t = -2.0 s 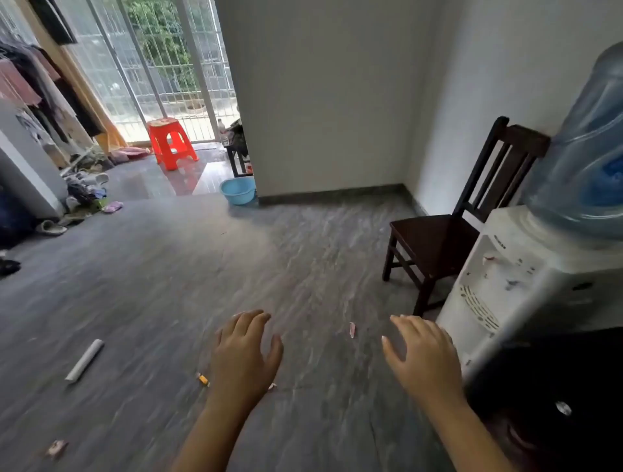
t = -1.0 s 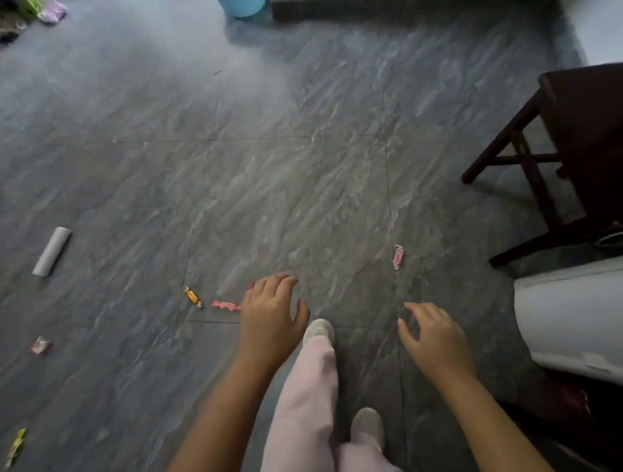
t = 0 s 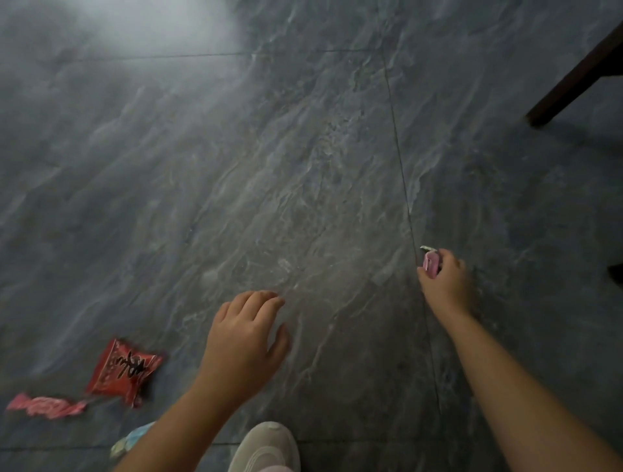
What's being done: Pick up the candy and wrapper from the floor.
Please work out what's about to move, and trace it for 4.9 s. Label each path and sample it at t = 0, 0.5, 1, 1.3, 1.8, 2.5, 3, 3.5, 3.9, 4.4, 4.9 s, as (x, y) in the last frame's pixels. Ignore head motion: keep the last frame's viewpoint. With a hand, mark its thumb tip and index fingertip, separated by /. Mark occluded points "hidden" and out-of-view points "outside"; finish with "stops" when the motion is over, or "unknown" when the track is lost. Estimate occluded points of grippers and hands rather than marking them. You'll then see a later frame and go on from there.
pink candy with pale yellow ends: (431, 263) (360, 275) (226, 343) (219, 366) (241, 364) hidden hidden hidden hidden hidden hidden
blue candy with pale yellow ends: (137, 437) (137, 437) (137, 437) (153, 436) (158, 436) hidden hidden hidden hidden hidden hidden
left hand: (284, 325)/(278, 307) (233, 349)/(230, 331) (140, 454)/(137, 433) (166, 457)/(151, 430) (167, 444)/(156, 437) unknown
right hand: (420, 269)/(435, 255) (356, 283)/(351, 262) (216, 350)/(207, 330) (208, 372)/(202, 354) (232, 367)/(227, 350) unknown

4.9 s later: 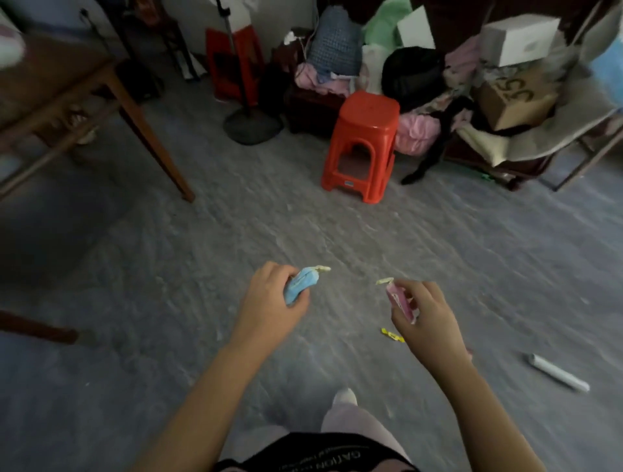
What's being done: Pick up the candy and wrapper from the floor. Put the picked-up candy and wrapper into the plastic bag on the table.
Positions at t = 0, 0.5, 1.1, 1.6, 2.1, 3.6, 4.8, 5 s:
pink candy with pale yellow ends: (400, 301) (276, 152) (237, 66) (198, 20) outside outside outside outside
blue candy with pale yellow ends: (301, 284) (200, 158) (182, 66) (155, 27) (79, 4) outside outside outside
left hand: (302, 292)/(297, 281) (206, 163)/(198, 156) (186, 69)/(179, 65) (160, 30)/(154, 28) (84, 6)/(77, 5) outside outside outside
right hand: (394, 305)/(390, 285) (274, 160)/(269, 147) (236, 70)/(232, 63) (197, 25)/(192, 20) outside outside outside outside

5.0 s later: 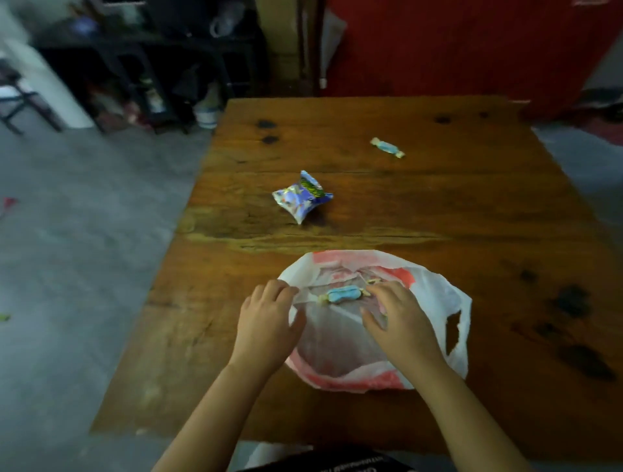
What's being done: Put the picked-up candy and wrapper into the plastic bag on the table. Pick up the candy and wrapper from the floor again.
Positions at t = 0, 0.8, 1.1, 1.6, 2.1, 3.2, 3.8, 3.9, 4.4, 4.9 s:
yellow candy with black lettering: (4, 317) (4, 317) (4, 317) (4, 317) (4, 317) (4, 317) (4, 317) (8, 312) (22, 316) outside
left hand: (299, 312)/(295, 294) outside outside outside outside outside outside outside outside outside
right hand: (360, 303)/(362, 277) (16, 440)/(38, 417) outside outside outside outside outside outside outside/(2, 308) outside

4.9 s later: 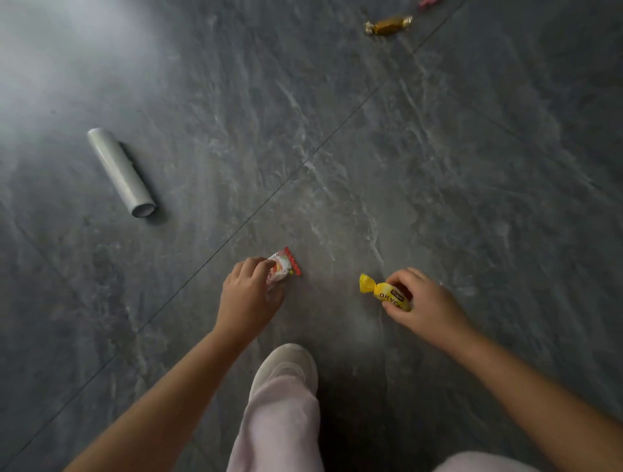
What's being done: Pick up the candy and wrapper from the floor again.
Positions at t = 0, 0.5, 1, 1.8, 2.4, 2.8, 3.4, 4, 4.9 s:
yellow candy with black lettering: (390, 295) (381, 282) (461, 307) hidden hidden hidden hidden hidden hidden
small red and white candy wrapper: (281, 266) (283, 268) (301, 261) hidden hidden hidden hidden hidden hidden
left hand: (281, 287)/(271, 274) (285, 278)/(271, 260) (319, 268)/(295, 250) unknown
right hand: (384, 302)/(387, 292) (372, 288)/(377, 278) (453, 307)/(465, 298) unknown

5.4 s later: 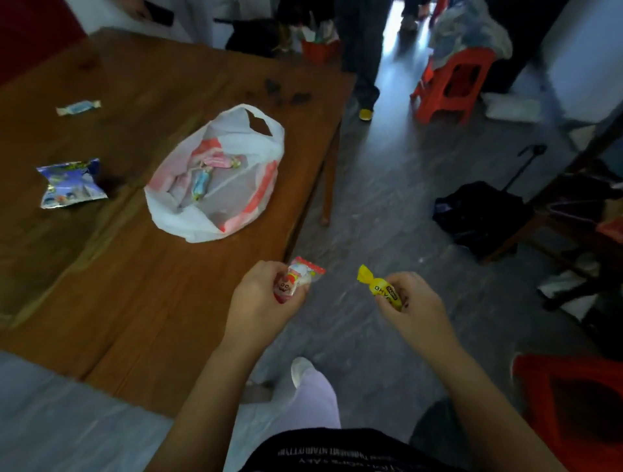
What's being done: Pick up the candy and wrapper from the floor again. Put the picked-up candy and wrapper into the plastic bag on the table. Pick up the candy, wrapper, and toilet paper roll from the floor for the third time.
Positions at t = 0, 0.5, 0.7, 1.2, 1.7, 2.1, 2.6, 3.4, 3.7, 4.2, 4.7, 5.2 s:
yellow candy with black lettering: (384, 290) (288, 177) (253, 157) (229, 182) (231, 182) (231, 182) (231, 182) hidden hidden hidden hidden hidden
small red and white candy wrapper: (297, 277) (223, 195) (206, 182) (204, 183) (230, 189) (230, 198) (230, 198) hidden hidden hidden hidden hidden
left hand: (305, 283)/(292, 270) (233, 197)/(215, 189) (217, 183)/(196, 179) (213, 184)/(189, 182) (236, 185)/(217, 185) (221, 190)/(198, 189) (189, 455)/outside unknown
right hand: (379, 296)/(383, 292) (286, 178)/(283, 169) (251, 155)/(245, 145) (224, 175)/(223, 171) (241, 137)/(235, 131) (224, 155)/(212, 149) (151, 326)/(125, 333) outside unknown

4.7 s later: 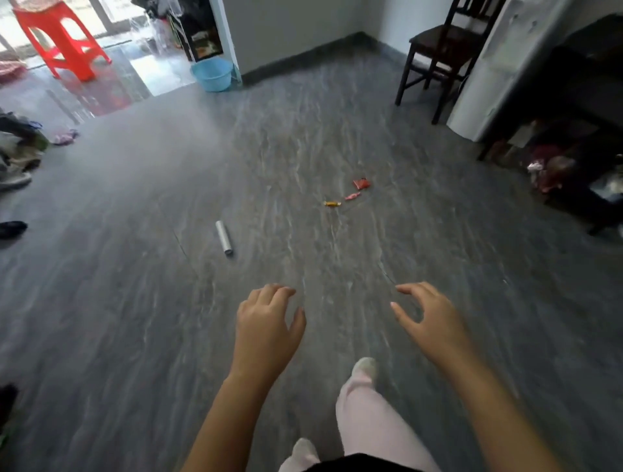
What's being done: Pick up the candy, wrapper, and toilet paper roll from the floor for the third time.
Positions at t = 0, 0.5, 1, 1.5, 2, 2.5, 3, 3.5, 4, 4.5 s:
red snack packet with black lettering: (361, 183) (361, 183) (361, 183) (361, 183) (361, 183) (359, 184) (368, 190) (373, 187) (358, 176) (375, 125)
coral pink twist-wrapped candy: (352, 197) (352, 197) (352, 197) (352, 197) (352, 197) (352, 197) (352, 197) (355, 197) (346, 182) (357, 132)
left hand: (300, 307)/(291, 299) (375, 126)/(365, 131) (376, 98)/(374, 92) (371, 128)/(365, 132) (349, 179)/(344, 182) (347, 196)/(344, 198) (352, 201)/(349, 196) (355, 199)/(353, 197) (348, 182)/(345, 183) (360, 130)/(355, 134)
right hand: (393, 303)/(395, 289) (438, 142)/(440, 135) (424, 94)/(425, 93) (395, 133)/(395, 135) (366, 183)/(364, 178) (361, 188)/(357, 179) (370, 194)/(368, 187) (374, 190)/(372, 184) (359, 179)/(357, 172) (376, 129)/(374, 121)

